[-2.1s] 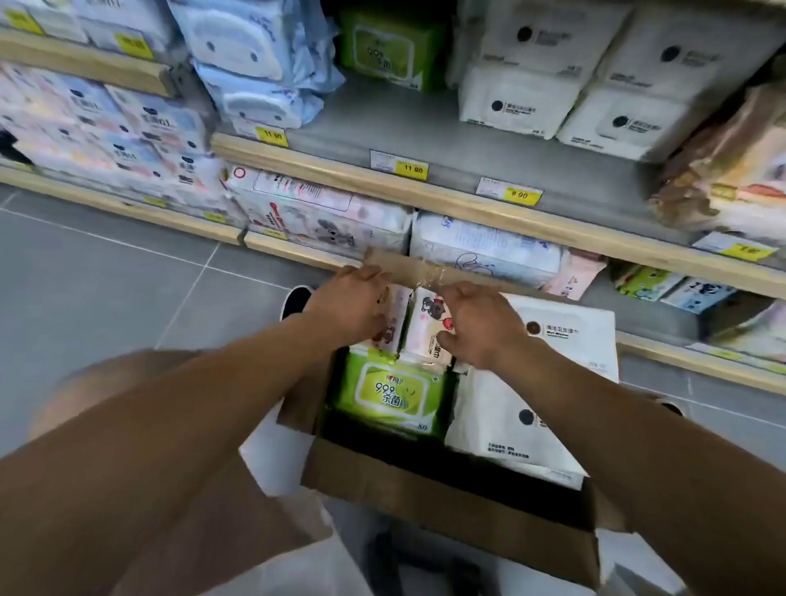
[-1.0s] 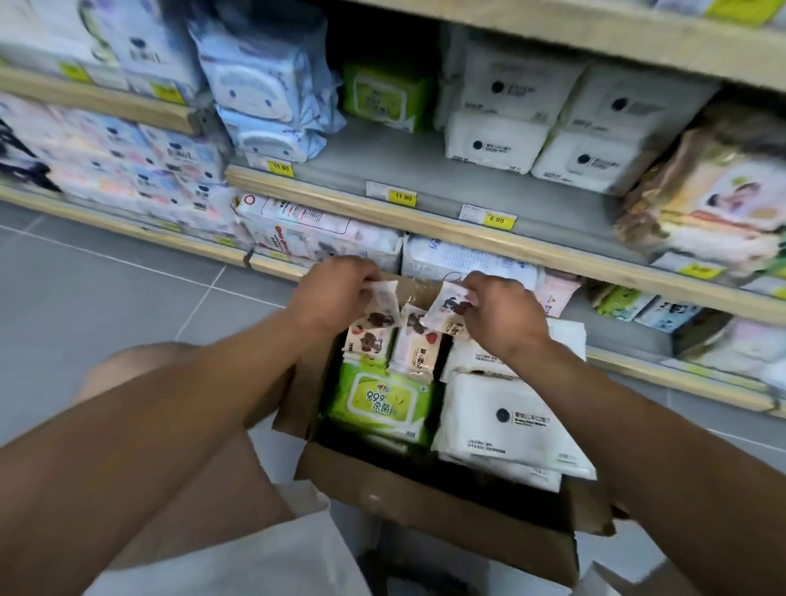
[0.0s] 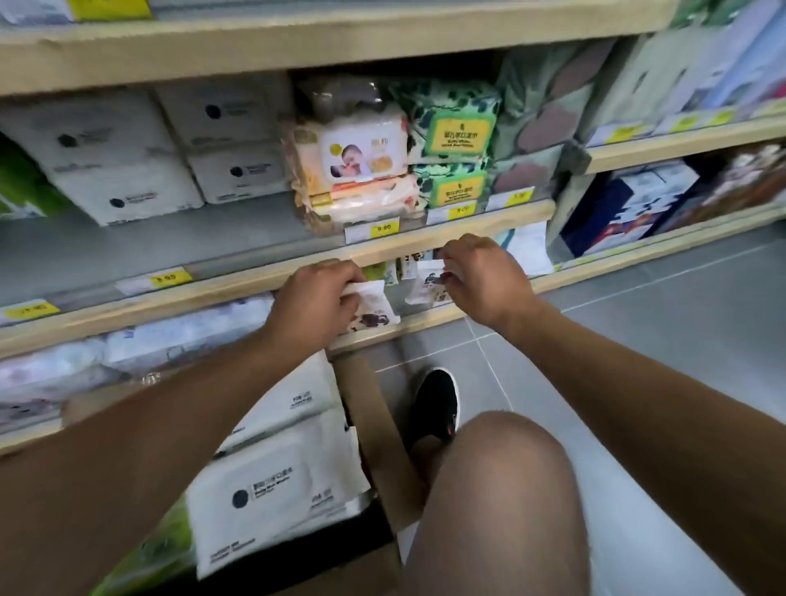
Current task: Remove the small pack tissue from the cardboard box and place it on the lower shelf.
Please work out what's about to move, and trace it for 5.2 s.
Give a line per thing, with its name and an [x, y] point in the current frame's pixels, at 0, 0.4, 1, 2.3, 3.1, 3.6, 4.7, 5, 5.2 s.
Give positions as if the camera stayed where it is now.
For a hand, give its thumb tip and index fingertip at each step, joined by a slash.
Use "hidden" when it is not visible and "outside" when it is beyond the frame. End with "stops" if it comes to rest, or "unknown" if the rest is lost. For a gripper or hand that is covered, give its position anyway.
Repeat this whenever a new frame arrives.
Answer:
small beige cartoon tissue pack: [371, 307] [384, 321] [383, 317] [388, 285] [387, 275] [380, 277] stops
small beige cartoon tissue pack: [429, 283] [425, 284] [415, 285] [415, 265] stops
left hand: [355, 295]/[364, 280] [375, 311]/[379, 300] [374, 308]/[379, 299] [384, 289]/[386, 279] [384, 277]/[379, 265] [403, 310]/[397, 276] outside [9, 511]/[11, 458] [53, 485]/[54, 429]
right hand: [452, 276]/[442, 263] [447, 287]/[441, 280] [435, 286]/[432, 281] [418, 318]/[428, 280] [406, 321]/[416, 286] [424, 308]/[427, 273] [107, 468]/[101, 413] [116, 471]/[103, 417] [131, 461]/[119, 403]

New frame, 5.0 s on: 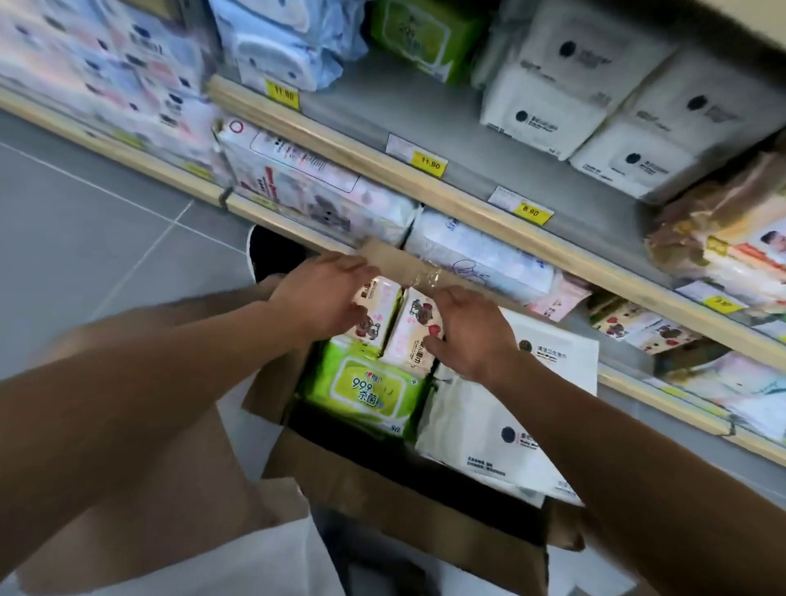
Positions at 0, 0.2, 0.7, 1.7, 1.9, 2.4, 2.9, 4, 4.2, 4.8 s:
small beige cartoon tissue pack: [373, 312] [373, 312] [379, 313] [573, 316] [669, 343] [687, 381] [643, 364] [629, 362] [634, 356] [634, 338]
small beige cartoon tissue pack: [415, 331] [415, 331] [409, 329] [656, 336] [741, 362] [748, 399] [669, 366] [664, 343] stops
left hand: [360, 310]/[372, 270] [364, 306]/[381, 264] [365, 309]/[378, 273] [558, 299]/[573, 288] [664, 328]/[676, 316] [688, 373]/[700, 364] [647, 362]/[653, 352] [633, 357]/[641, 352] [639, 351]/[645, 343] [635, 337]/[640, 328]
right hand: [425, 336]/[430, 287] [414, 330]/[424, 279] [414, 331]/[422, 286] [706, 335]/[699, 312] outside outside/[780, 400] [690, 379]/[694, 372] [634, 368]/[680, 336] [627, 366]/[669, 337] [632, 381]/[667, 352]

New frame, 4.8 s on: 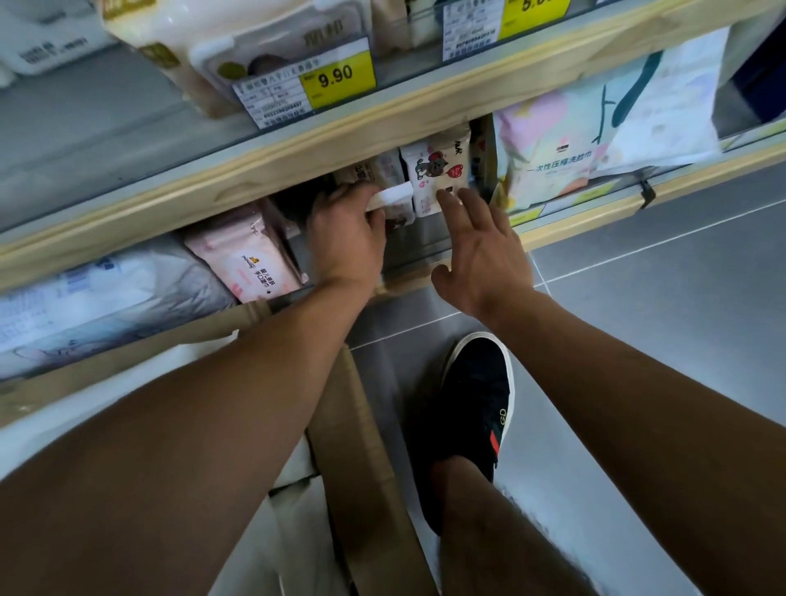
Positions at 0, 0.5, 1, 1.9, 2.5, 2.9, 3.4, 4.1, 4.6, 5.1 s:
small beige cartoon tissue pack: [392, 205] [388, 195] [378, 195] stops
small green cartoon tissue pack: outside outside outside outside outside outside outside outside outside [347, 275]
small beige cartoon tissue pack: [29, 505] [29, 505] [29, 505] [29, 505] [29, 505] [21, 519] outside outside outside [473, 229]
left hand: [378, 209]/[378, 189] [365, 196]/[359, 170] [364, 286]/[345, 212] outside outside outside outside outside outside [325, 269]/[332, 232]
right hand: [435, 264]/[445, 184] [434, 272]/[443, 196] [442, 265]/[442, 162] outside outside [9, 523]/outside outside outside outside [543, 240]/[521, 215]

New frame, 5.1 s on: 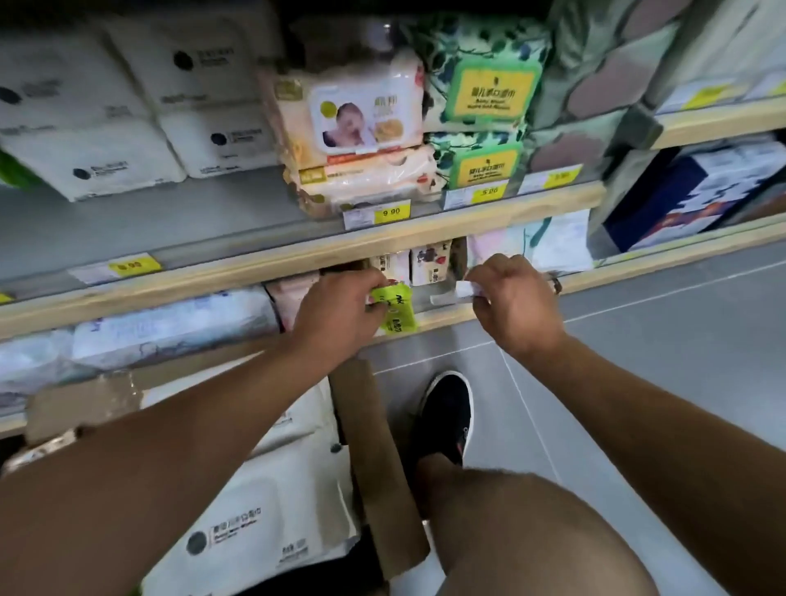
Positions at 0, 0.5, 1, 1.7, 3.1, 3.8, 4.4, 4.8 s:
small green cartoon tissue pack: [395, 308] [387, 304] [390, 305] [397, 281] [393, 275] stops
small beige cartoon tissue pack: [456, 294] [435, 290] [429, 284] [431, 263] stops
small beige cartoon tissue pack: [50, 480] [50, 480] [50, 480] [50, 480] [50, 480] [52, 480] [54, 480] [82, 467]
small blue panda tissue pack: [132, 459] [132, 459] [132, 459] [132, 459] [132, 459] [132, 459] [132, 459] [120, 474]
left hand: [387, 304]/[391, 287] [381, 300]/[384, 288] [382, 299]/[386, 290] [387, 284]/[389, 275] [384, 332]/[378, 283] outside [19, 508]/[19, 448] [57, 491]/[35, 431]
right hand: [489, 302]/[479, 289] [455, 294]/[448, 288] [450, 287]/[442, 280] [429, 314]/[432, 266] [426, 333]/[420, 273] [113, 487]/[91, 410] [103, 489]/[85, 429] [123, 484]/[90, 421]

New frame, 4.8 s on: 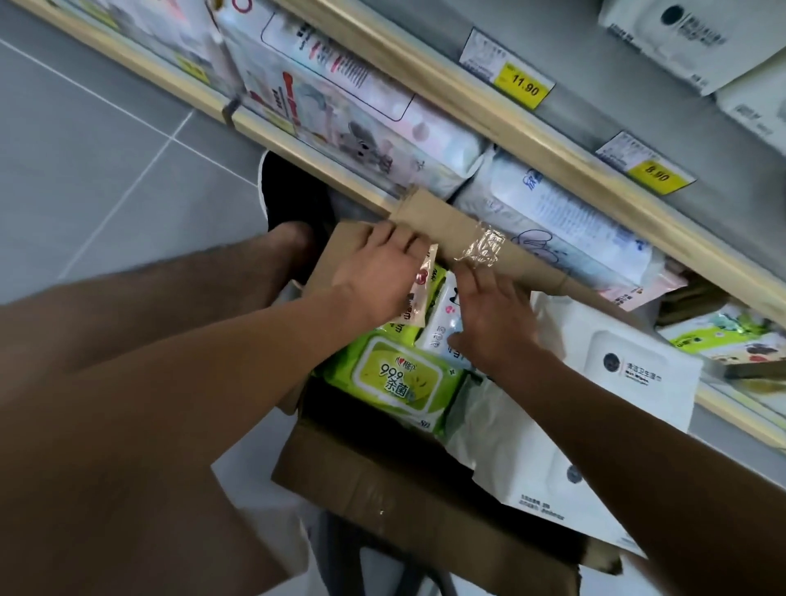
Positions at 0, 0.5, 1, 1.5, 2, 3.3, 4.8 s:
small beige cartoon tissue pack: [420, 286] [413, 289] [599, 310] outside [779, 404] [728, 361] [715, 332]
small blue panda tissue pack: [445, 320] [465, 333] [701, 380] outside outside [745, 354] [745, 354]
left hand: [409, 297]/[425, 233] [401, 285]/[417, 269] [603, 307]/[634, 277] outside outside [737, 362]/[749, 352] [758, 402]/[775, 369]
right hand: [450, 333]/[461, 260] [495, 333]/[482, 311] [773, 397]/[768, 355] outside outside [721, 387]/[770, 351] [782, 430]/outside

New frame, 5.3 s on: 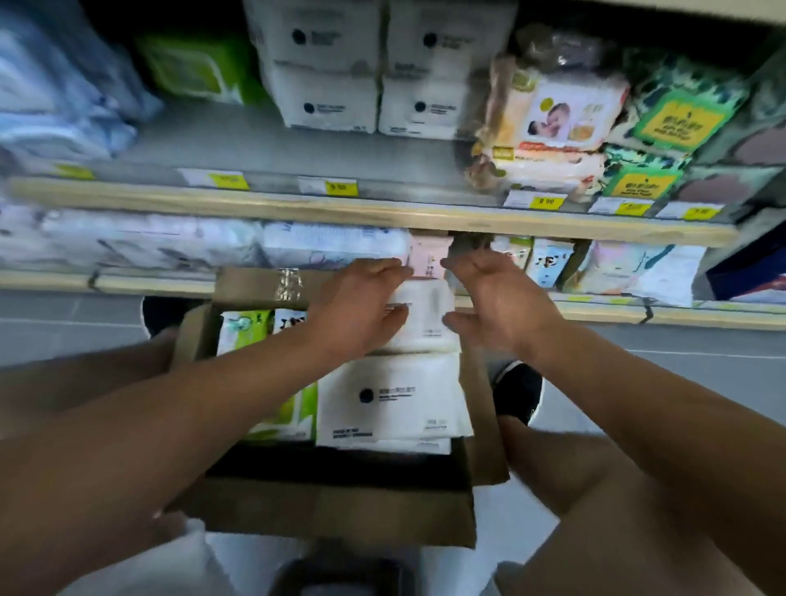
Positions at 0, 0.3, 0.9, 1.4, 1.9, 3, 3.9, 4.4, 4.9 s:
small green cartoon tissue pack: [243, 332] [243, 332] [243, 332] [242, 343] [192, 343] [500, 267] [514, 283] [513, 269] [518, 275]
small blue panda tissue pack: [290, 322] [290, 322] [290, 322] [276, 344] [257, 337] [575, 273] [536, 275] [547, 266] [548, 270]
left hand: [402, 308]/[406, 274] [260, 331]/[265, 293] [223, 348]/[229, 309] [223, 345]/[230, 311] [159, 340]/[167, 329] [483, 253]/[491, 243] [507, 273]/[511, 266] [501, 264]/[506, 257] [507, 271]/[511, 263]
right hand: [446, 315]/[447, 256] [315, 341]/[310, 288] [277, 353]/[281, 308] [278, 351]/[277, 304] [266, 324]/[256, 315] [605, 268]/[601, 268] [557, 276]/[550, 272] [547, 298]/[552, 254] [545, 321]/[549, 282]

